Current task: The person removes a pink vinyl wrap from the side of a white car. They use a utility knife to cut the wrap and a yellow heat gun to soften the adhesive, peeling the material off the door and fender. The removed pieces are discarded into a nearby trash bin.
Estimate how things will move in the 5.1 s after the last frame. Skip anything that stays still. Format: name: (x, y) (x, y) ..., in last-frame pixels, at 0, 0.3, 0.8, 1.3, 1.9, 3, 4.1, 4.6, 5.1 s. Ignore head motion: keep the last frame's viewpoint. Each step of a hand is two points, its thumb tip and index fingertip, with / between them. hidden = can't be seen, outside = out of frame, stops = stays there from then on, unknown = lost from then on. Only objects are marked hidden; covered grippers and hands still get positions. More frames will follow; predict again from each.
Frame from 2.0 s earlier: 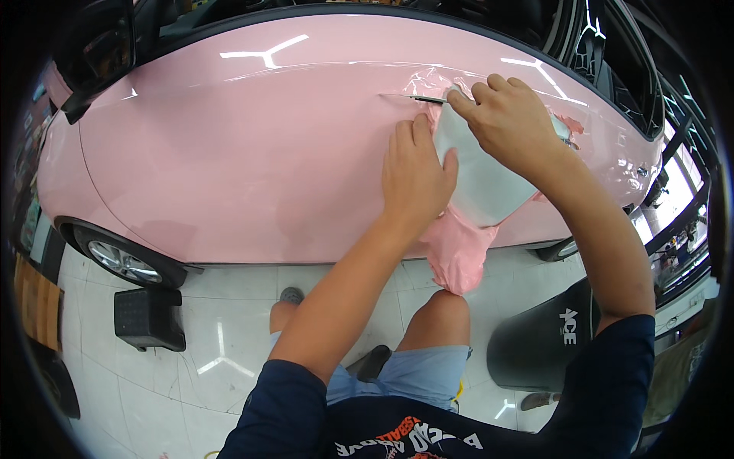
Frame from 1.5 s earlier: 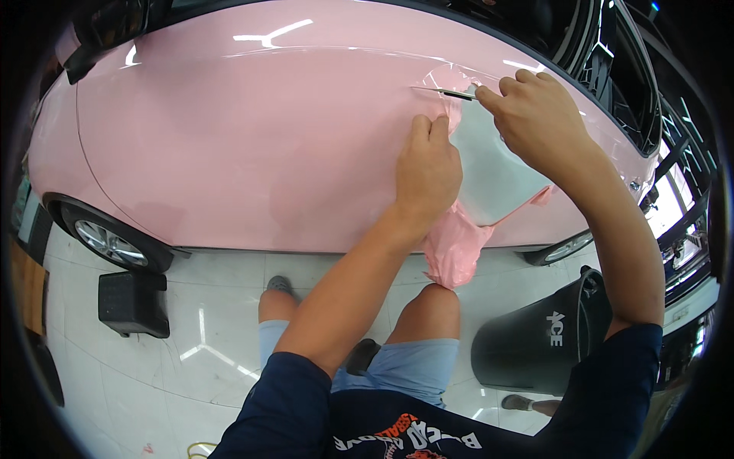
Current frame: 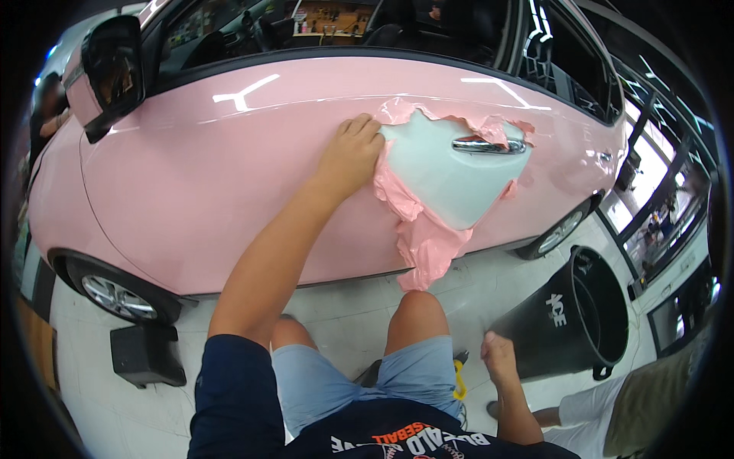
pink vinyl wrap sheet: (422, 233) (434, 237) (428, 238) (427, 237) (442, 236) (398, 224) (345, 209) (320, 212) (306, 212)
left hand: (372, 151)/(380, 139) (377, 162)/(377, 161) (355, 155)/(364, 142) (353, 172)/(357, 166) (327, 180)/(335, 166) (266, 170)/(276, 142) (207, 177)/(212, 154) (217, 187)/(218, 183) (193, 200)/(198, 181)
right hand: (491, 334)/(482, 356) (474, 414)/(473, 411) (452, 425)/(450, 416) (458, 407)/(458, 400) (365, 181)/(359, 170) (306, 181)/(302, 156) (274, 219)/(271, 204) (234, 185)/(233, 179) (241, 217)/(237, 205)

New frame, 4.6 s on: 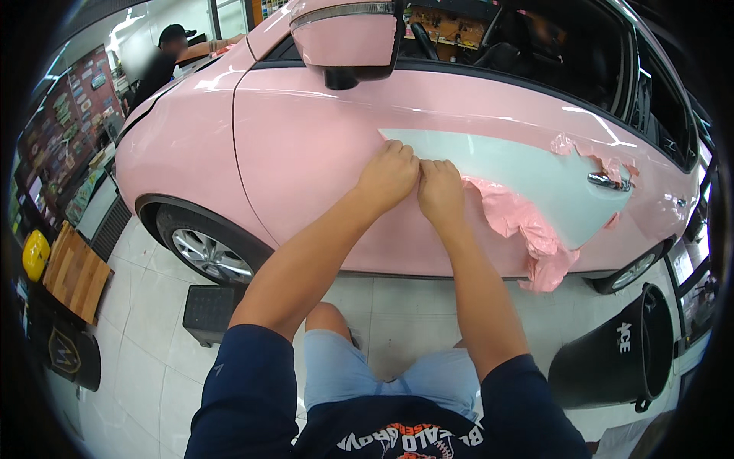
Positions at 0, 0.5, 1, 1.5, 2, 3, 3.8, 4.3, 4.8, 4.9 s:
pink vinyl wrap sheet: (508, 212) (505, 210) (494, 206) (469, 198) (466, 194) (416, 191) (432, 201) (473, 209) (497, 213) (499, 209)
left hand: (406, 171)/(406, 168) (384, 178)/(393, 161) (368, 166)/(367, 164) (360, 207)/(362, 201) (318, 165)/(324, 154) (272, 163)/(280, 151) (261, 213)/(267, 192) (487, 212)/(507, 182) (487, 206)/(493, 196) (488, 206)/(495, 192)
right hand: (424, 174)/(420, 168) (427, 203)/(423, 192) (381, 169)/(382, 165) (380, 202)/(376, 197) (334, 171)/(330, 151) (299, 175)/(298, 153) (306, 212)/(300, 190) (497, 202)/(501, 184) (494, 224)/(499, 202) (508, 219)/(517, 198)

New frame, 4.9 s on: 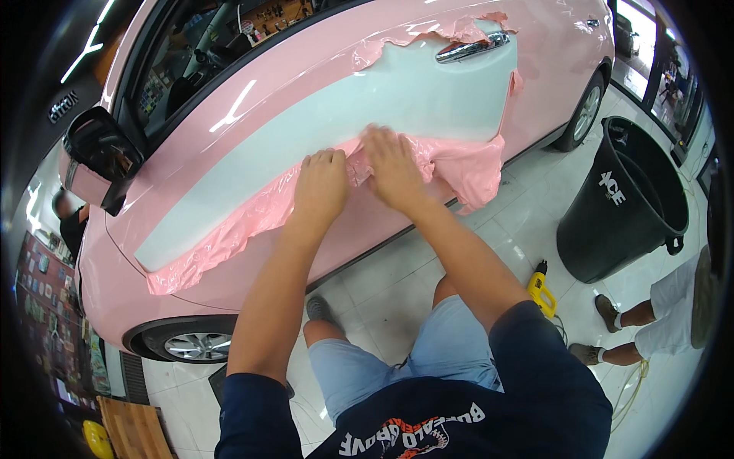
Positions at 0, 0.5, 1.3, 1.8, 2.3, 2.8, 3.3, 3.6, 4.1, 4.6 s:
pink vinyl wrap sheet: (356, 164) (365, 175) (318, 206) (293, 209) (300, 223) (324, 223) (330, 216) (310, 221) (299, 224) (295, 227)
left hand: (340, 171)/(340, 151) (364, 187)/(366, 179) (344, 248)/(339, 211) (230, 241)/(224, 220) (238, 260)/(242, 252) (244, 287)/(237, 266) (287, 244)/(261, 204) (203, 267)/(183, 260) (142, 258)/(138, 260) (142, 259)/(140, 259)
right hand: (375, 166)/(367, 139) (388, 186)/(381, 175) (411, 246)/(397, 218) (250, 225)/(231, 207) (266, 246)/(264, 241) (276, 288)/(260, 268) (437, 242)/(439, 217) (434, 258)/(431, 242) (383, 308)/(377, 297) (506, 360)/(506, 353)

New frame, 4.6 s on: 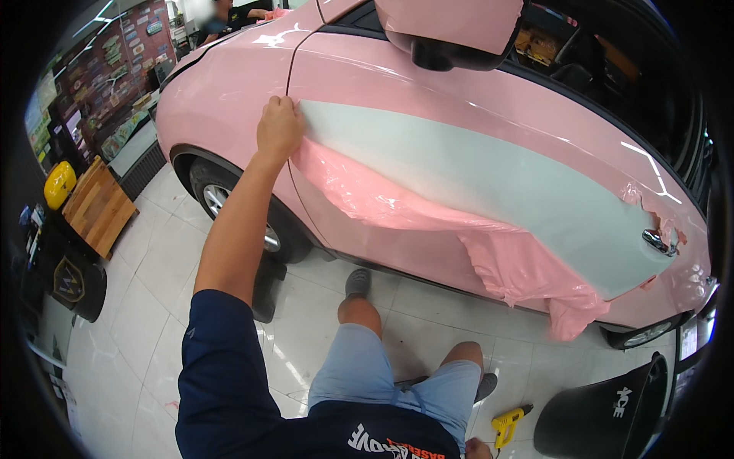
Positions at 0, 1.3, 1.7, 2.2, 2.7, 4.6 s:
pink vinyl wrap sheet: (464, 233) (462, 237) (462, 230) (463, 234) (467, 233) (488, 220)
left hand: (296, 109)/(292, 107) (293, 99)/(287, 98) (294, 101)/(288, 100) (292, 103)/(287, 106) (298, 101)/(294, 98) (392, 406)/(381, 407)
right hand: (463, 451)/(466, 446) (457, 456)/(461, 449) (456, 452)/(459, 446) (456, 448)/(458, 443) (462, 445)/(465, 445) (419, 399)/(420, 393)

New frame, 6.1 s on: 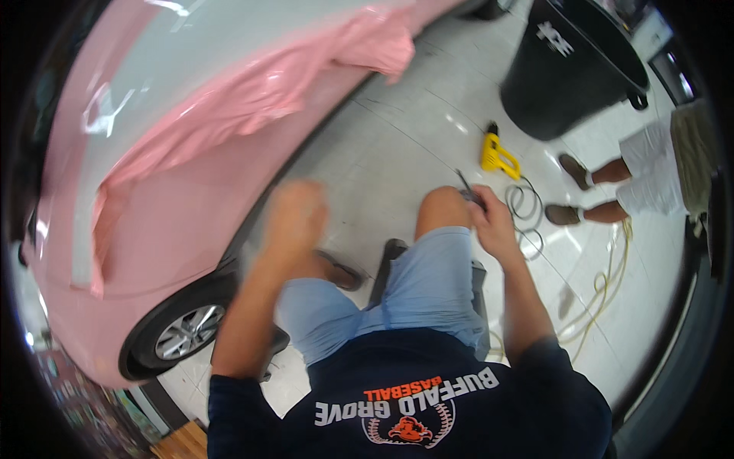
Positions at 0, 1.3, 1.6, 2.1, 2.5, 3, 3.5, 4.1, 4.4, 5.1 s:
utility knife: (468, 188) (435, 139) (437, 140) (432, 140) (401, 155) (394, 161) (398, 166) (357, 162) (296, 155) (166, 167)
pink vinyl wrap sheet: (247, 98) (247, 98) (247, 98) (247, 98) (247, 98) (247, 98) (247, 98) (247, 98) (247, 98) (206, 85)
black plastic stool: (427, 287) hidden hidden hidden hidden (405, 360) (394, 373) (360, 354) stops
left hand: (318, 208)/(317, 186) (433, 278)/(427, 271) (431, 294)/(423, 293) (433, 243)/(428, 244) (362, 164)/(355, 159) (392, 348)/(374, 367) (382, 343)/(368, 363) (301, 303)/(287, 299) (273, 285)/(259, 278) (137, 240)/(135, 229)
right hand: (473, 203)/(472, 190) (447, 146)/(443, 142) (452, 144)/(447, 143) (448, 145)/(440, 139) (416, 155)/(407, 152) (401, 154)/(394, 158) (408, 160)/(399, 162) (356, 170)/(357, 167) (292, 161)/(285, 156) (175, 164)/(166, 159)

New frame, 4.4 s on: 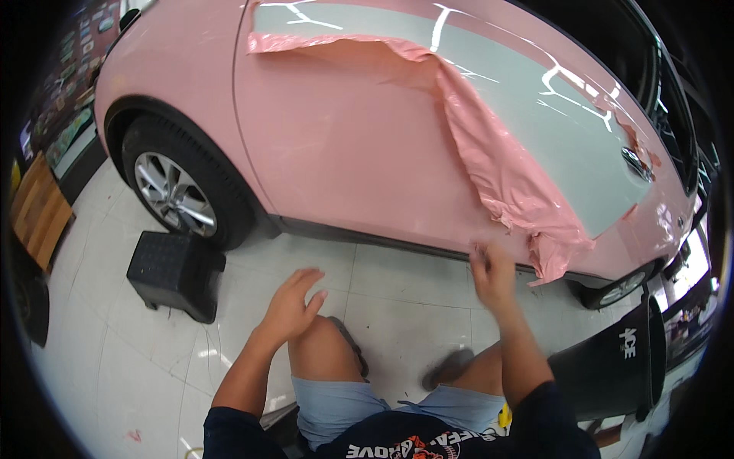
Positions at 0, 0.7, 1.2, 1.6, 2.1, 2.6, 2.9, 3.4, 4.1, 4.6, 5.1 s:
utility knife: (482, 256) (431, 127) (433, 150) (468, 234) (580, 100) (503, 201) (498, 178) (504, 174) (453, 252) (459, 232) (473, 208)
pink vinyl wrap sheet: (470, 120) (460, 136) (486, 163) (486, 139) (497, 87) (486, 97) stops
left hand: (324, 295)/(321, 274) (336, 103)/(346, 98) (332, 109)/(353, 82) (454, 86)/(445, 78) (462, 45)/(447, 30) (350, 275)/(352, 255) (311, 327)/(308, 317) stops
right hand: (473, 256)/(475, 247) (440, 137)/(437, 125) (440, 155)/(443, 136) (458, 243)/(456, 232) (570, 109)/(567, 95) (503, 215)/(505, 197) (497, 195)/(492, 198) (493, 189)/(494, 185) (472, 262)/(468, 256) (478, 234)/(475, 231) (488, 202)/(490, 201)

